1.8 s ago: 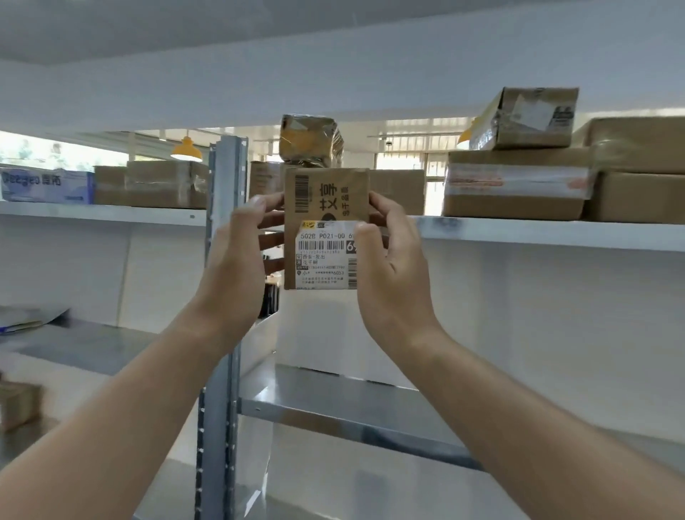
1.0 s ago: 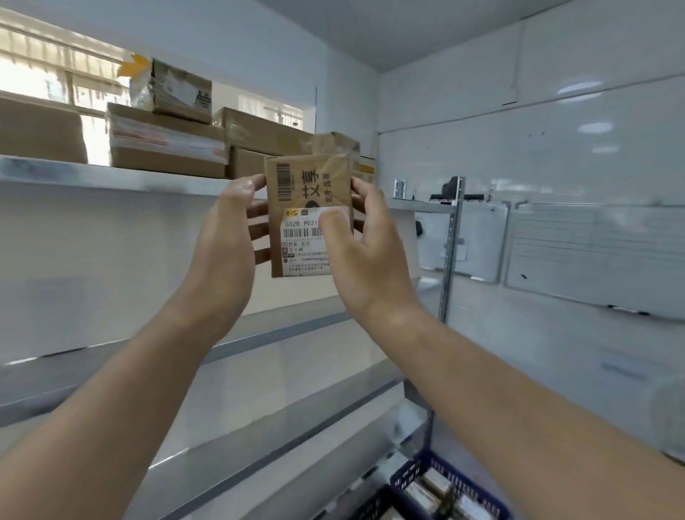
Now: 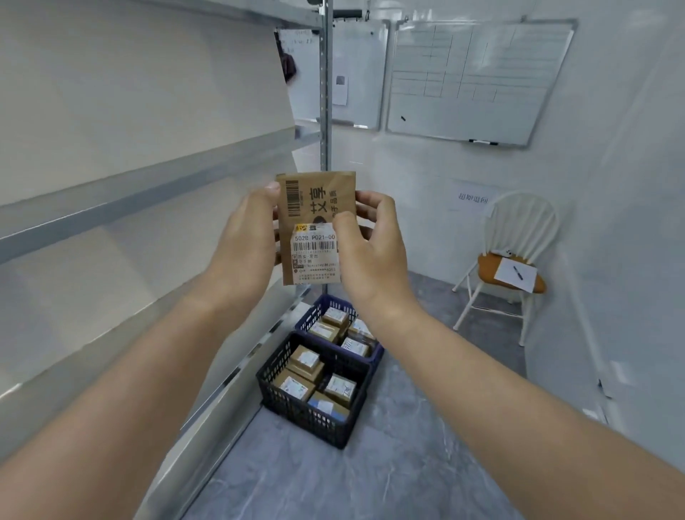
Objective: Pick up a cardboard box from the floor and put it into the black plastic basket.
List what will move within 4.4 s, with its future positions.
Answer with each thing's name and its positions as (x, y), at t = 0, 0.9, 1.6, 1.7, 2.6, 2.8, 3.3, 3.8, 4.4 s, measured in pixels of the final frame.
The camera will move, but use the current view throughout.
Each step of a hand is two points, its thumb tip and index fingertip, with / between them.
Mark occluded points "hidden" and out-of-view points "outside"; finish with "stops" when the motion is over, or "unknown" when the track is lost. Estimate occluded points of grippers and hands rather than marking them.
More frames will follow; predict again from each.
small cardboard box with Chinese print and a 69 label: (316, 227) (339, 249) (308, 293) (306, 303) (290, 363) (291, 369) (292, 367) (297, 348) (297, 348)
left hand: (268, 180)/(304, 190) (312, 245)/(331, 243) (289, 303)/(299, 297) (288, 315)/(298, 308) (278, 370)/(287, 363) (278, 375)/(289, 369) (279, 372)/(289, 369) (280, 334)/(280, 335) (282, 268)/(277, 270)
right hand: (338, 212)/(344, 193) (344, 241)/(339, 247) (312, 290)/(304, 293) (309, 299)/(303, 301) (295, 357)/(293, 368) (297, 362)/(295, 374) (300, 364)/(297, 371) (289, 328)/(285, 334) (296, 259)/(285, 263)

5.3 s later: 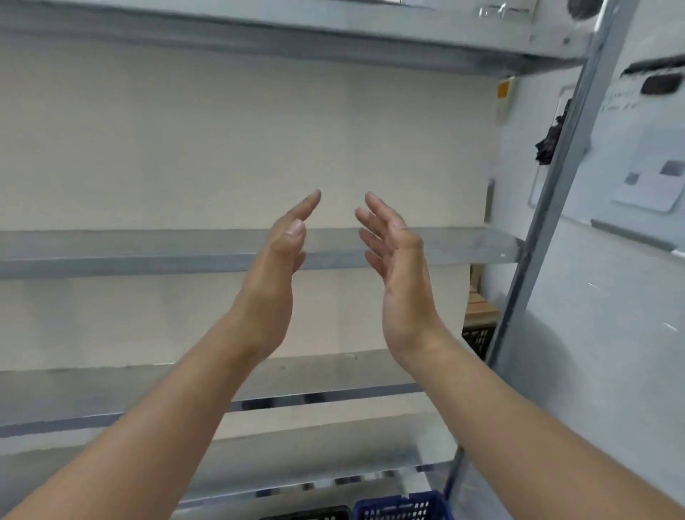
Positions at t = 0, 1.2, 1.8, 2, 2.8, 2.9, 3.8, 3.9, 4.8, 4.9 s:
right hand: (393, 224)/(365, 188) outside unknown

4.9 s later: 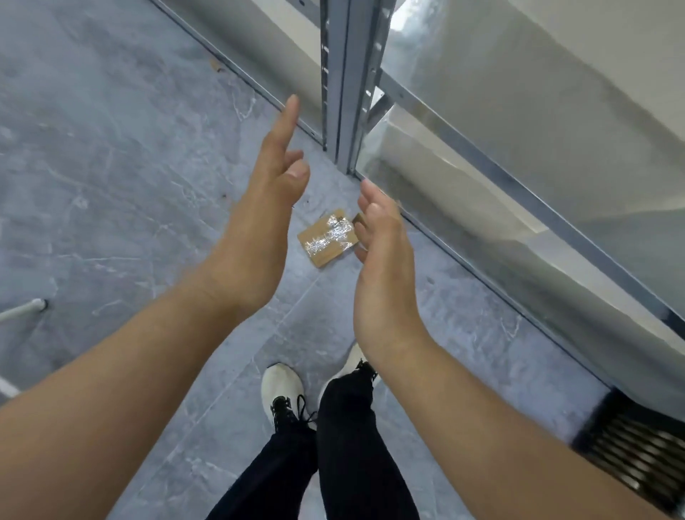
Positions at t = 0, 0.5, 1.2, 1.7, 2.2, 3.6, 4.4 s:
taped cardboard box with a J4-J06 label: (327, 238) (327, 238) (331, 237) (333, 228) (348, 200) hidden hidden
left hand: (296, 160)/(292, 93) (323, 186)/(331, 163) (330, 203)/(334, 214) (315, 182)/(326, 204) (318, 137)/(321, 173) unknown
right hand: (371, 205)/(361, 173) (353, 221)/(346, 215) (340, 224)/(341, 230) (354, 235)/(340, 236) (371, 218)/(352, 224) unknown

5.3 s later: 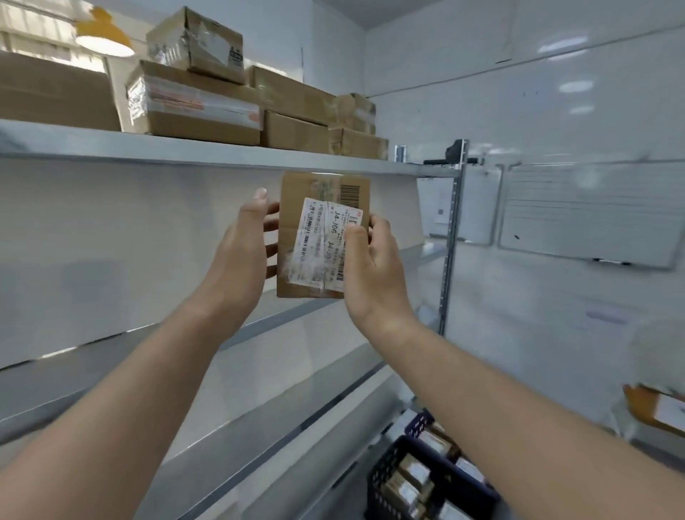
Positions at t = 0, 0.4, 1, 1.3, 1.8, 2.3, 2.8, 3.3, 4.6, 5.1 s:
taped cardboard box with a J4-J06 label: (322, 235) (458, 276) (570, 329) (526, 339) (464, 357) (461, 399) (460, 451) (454, 491) (461, 437) (461, 437)
left hand: (259, 187)/(306, 206) (389, 229)/(429, 241) (496, 298)/(514, 309) (476, 324)/(489, 333) (436, 353)/(449, 359) (438, 399)/(450, 406) (441, 455)/(454, 457) (434, 499)/(447, 501) (430, 408)/(420, 405) (432, 330)/(423, 323)
right hand: (349, 219)/(339, 220) (480, 259)/(457, 255) (558, 312)/(537, 310) (519, 331)/(510, 334) (472, 359)/(466, 366) (464, 401)/(462, 408) (462, 444)/(462, 453) (457, 482)/(454, 495) (447, 410)/(437, 408) (444, 333)/(432, 327)

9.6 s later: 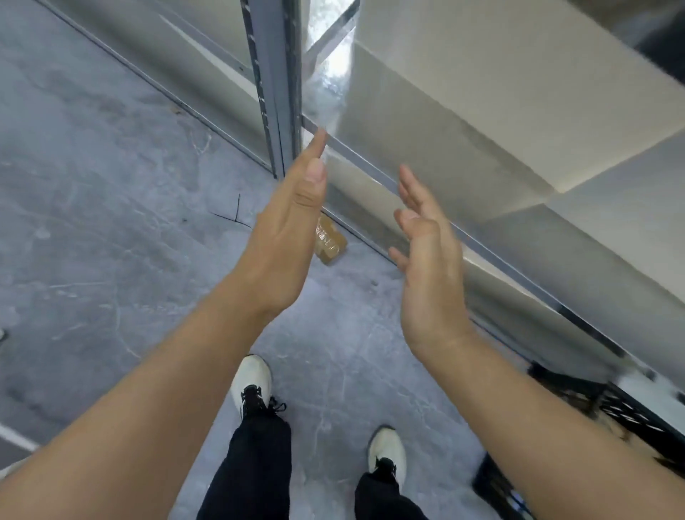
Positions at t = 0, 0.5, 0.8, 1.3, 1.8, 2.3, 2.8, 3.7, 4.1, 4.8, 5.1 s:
small cardboard box with a torn white label: (329, 240) (329, 240) (329, 240) (329, 240) (324, 237) (307, 226) (289, 192) outside hidden hidden hidden
left hand: (316, 152)/(325, 123) (306, 185)/(315, 180) (309, 202)/(319, 200) (306, 220)/(320, 222) (305, 218)/(322, 224) (278, 200)/(299, 207) (248, 151)/(278, 158) outside unknown
right hand: (406, 206)/(406, 155) (346, 210)/(344, 191) (338, 217)/(333, 207) (342, 222)/(338, 219) (335, 225)/(327, 235) (328, 218)/(321, 226) (325, 175)/(317, 184) outside unknown

